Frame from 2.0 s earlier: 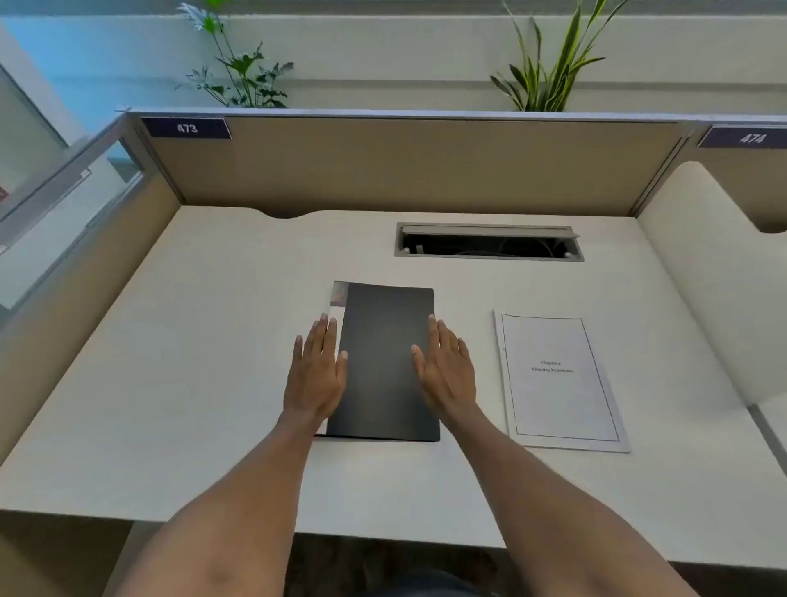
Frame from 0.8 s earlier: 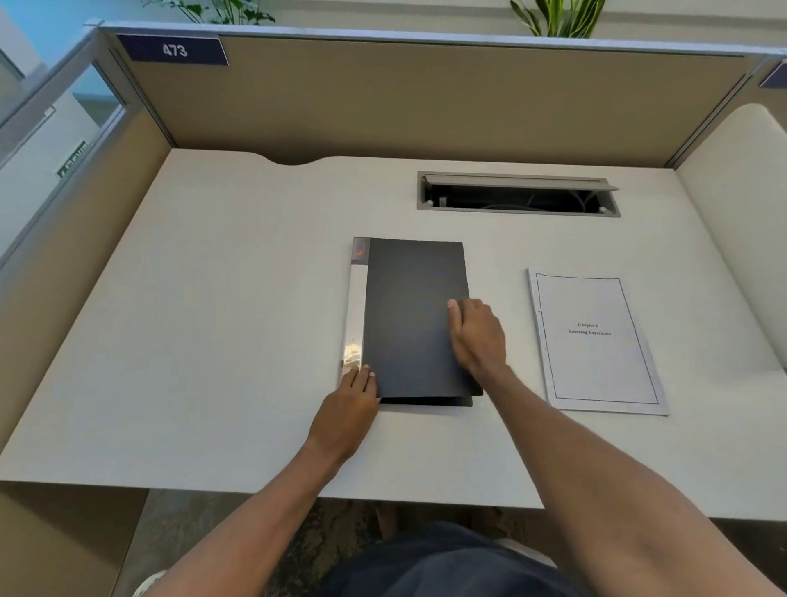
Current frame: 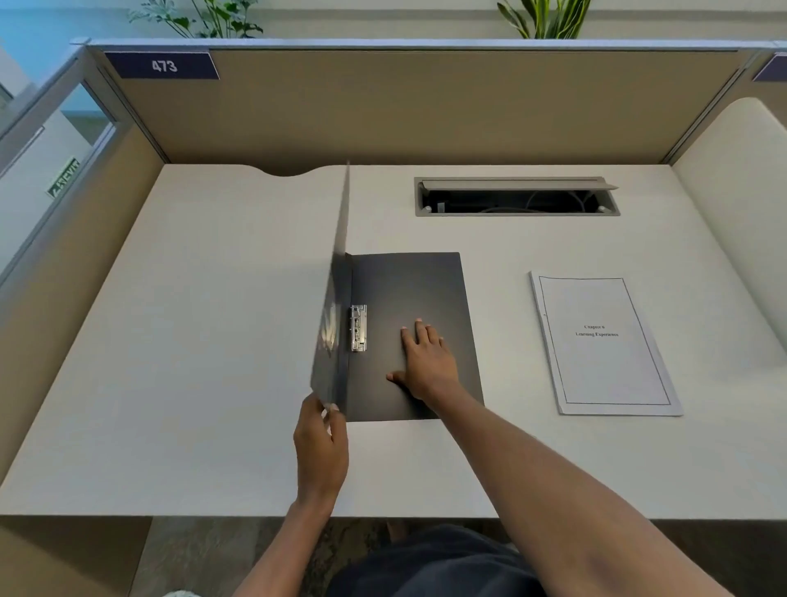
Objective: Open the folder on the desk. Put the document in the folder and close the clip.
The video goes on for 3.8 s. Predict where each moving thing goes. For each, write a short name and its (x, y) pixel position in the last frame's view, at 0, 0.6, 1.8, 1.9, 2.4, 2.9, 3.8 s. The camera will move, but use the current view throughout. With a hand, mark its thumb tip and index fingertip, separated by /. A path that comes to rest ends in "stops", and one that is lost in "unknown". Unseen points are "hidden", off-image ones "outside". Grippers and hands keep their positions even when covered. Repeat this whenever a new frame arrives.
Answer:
dark grey clip folder: (384, 332) (343, 333) stops
left hand: (333, 405)/(338, 398) (276, 405)/(226, 411) (376, 357)/(328, 324) (377, 362)/(328, 325) (372, 358)/(327, 328) (361, 356)/(328, 328) (378, 363)/(327, 326)
right hand: (387, 373)/(407, 327) (388, 373)/(407, 325) (387, 373)/(406, 325) (386, 370)/(406, 325) (354, 339)/(396, 308) (350, 340)/(396, 307) (351, 315)/(359, 310)

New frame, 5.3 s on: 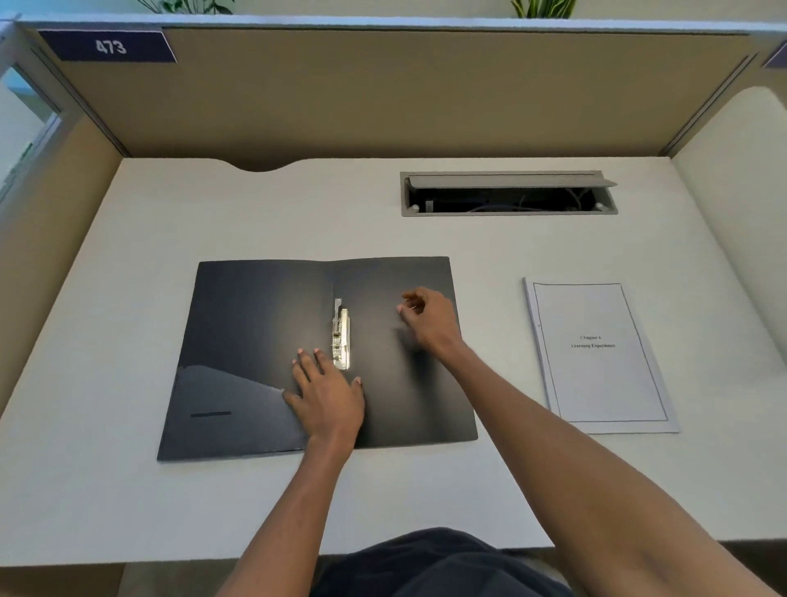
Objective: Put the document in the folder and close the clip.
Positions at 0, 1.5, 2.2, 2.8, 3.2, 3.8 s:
white printed document: (596, 352) (605, 353) (605, 353) (587, 347) (527, 346) (436, 352)
left hand: (357, 380)/(315, 351) (575, 361)/(545, 354) (559, 368)/(560, 362) (535, 362)/(530, 355) (472, 364)/(472, 358) (354, 368)/(337, 321)
right hand: (401, 306)/(405, 300) (637, 364)/(655, 350) (632, 367)/(652, 357) (640, 342)/(644, 335) (583, 346)/(581, 352) (489, 352)/(487, 348)

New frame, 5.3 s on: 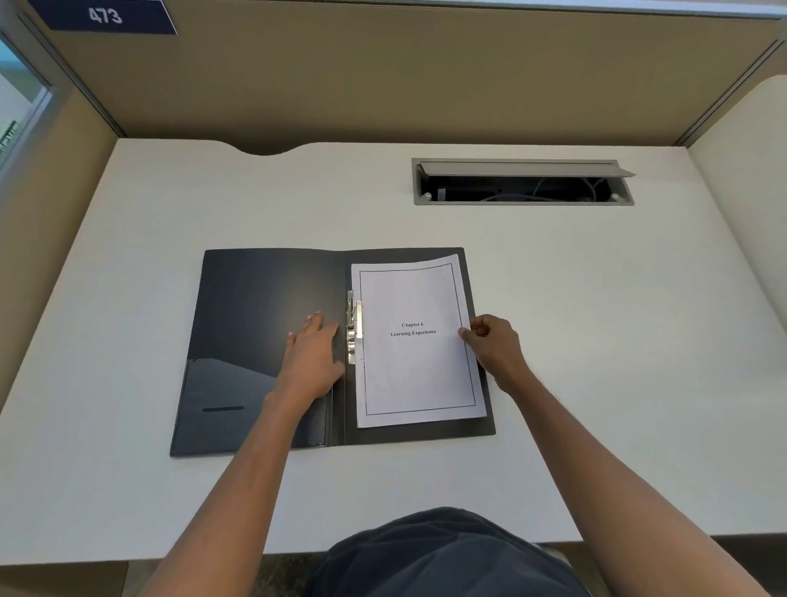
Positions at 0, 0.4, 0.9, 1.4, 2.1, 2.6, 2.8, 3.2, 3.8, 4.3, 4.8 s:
left hand: (337, 362)/(334, 319) (337, 278)/(351, 273) (347, 269)/(354, 275) (386, 260)/(393, 263) (383, 262)/(397, 261) (359, 251)/(361, 256) (346, 258)/(350, 259) (348, 267)/(349, 264) (350, 272)/(348, 266) (343, 287)/(335, 291) (347, 297)/(348, 299)
right hand: (463, 330)/(470, 333) (474, 331)/(474, 330) (471, 338)/(467, 336) (425, 437)/(418, 433) (408, 437)/(401, 426) (467, 357)/(465, 350) (469, 335)/(471, 330) (459, 332)/(466, 325) (445, 352)/(458, 323) stops

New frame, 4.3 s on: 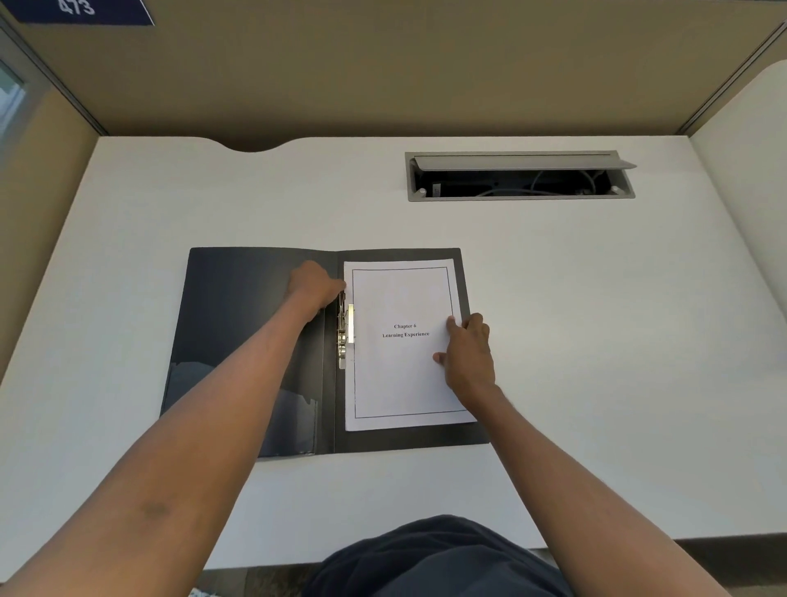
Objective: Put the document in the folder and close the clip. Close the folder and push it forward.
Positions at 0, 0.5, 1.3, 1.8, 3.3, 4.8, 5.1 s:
dark grey clip folder: (328, 348) (328, 348) (328, 348) (328, 348) (333, 346) (432, 379) (456, 361)
left hand: (336, 289)/(327, 294) (340, 300)/(340, 302) (342, 358)/(326, 369) (348, 359)/(329, 372) (222, 324)/(185, 319) (366, 294)/(382, 290) (418, 367)/(416, 329)
right hand: (443, 354)/(455, 319) (442, 353)/(454, 321) (442, 353)/(455, 325) (441, 353)/(454, 326) (383, 379)/(402, 338) (403, 336)/(401, 289) (510, 339)/(515, 291)

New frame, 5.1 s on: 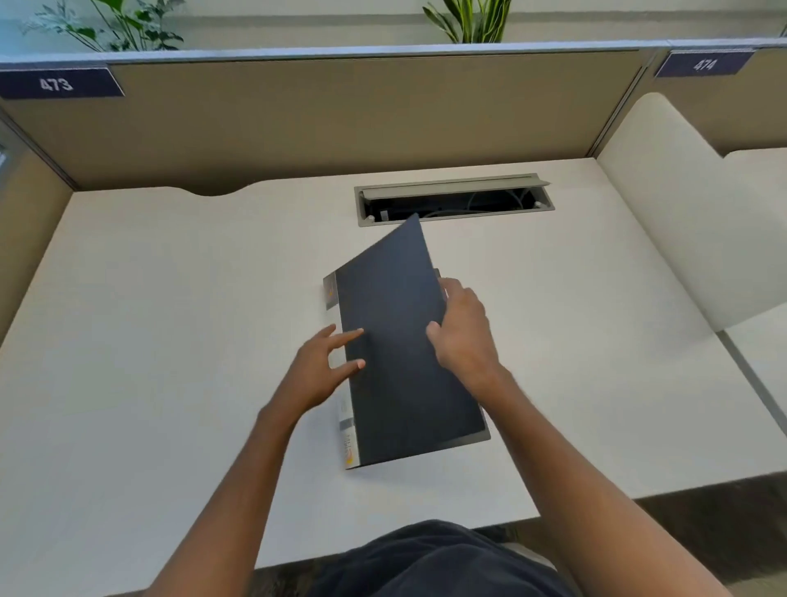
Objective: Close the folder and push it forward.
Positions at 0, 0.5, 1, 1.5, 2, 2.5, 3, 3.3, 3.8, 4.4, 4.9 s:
dark grey clip folder: (398, 352) (408, 362) (410, 360) (409, 360) (409, 359) (406, 360) (342, 336) (311, 288) (297, 243) (297, 238) (293, 233)
left hand: (364, 361)/(362, 329) (390, 376)/(381, 341) (391, 375)/(380, 343) (365, 367)/(332, 349) (352, 369)/(343, 351) (347, 370)/(337, 355) (282, 350)/(285, 336) (255, 302)/(260, 294) (247, 251)/(248, 249) (246, 252)/(244, 256) (254, 258)/(234, 250)
right hand: (436, 324)/(437, 283) (443, 370)/(462, 345) (440, 378)/(455, 344) (438, 380)/(448, 346) (441, 378)/(448, 348) (443, 364)/(466, 337) (378, 342)/(400, 320) (344, 296)/(366, 276) (327, 250)/(351, 235) (326, 246)/(350, 236) (324, 254)/(344, 238)

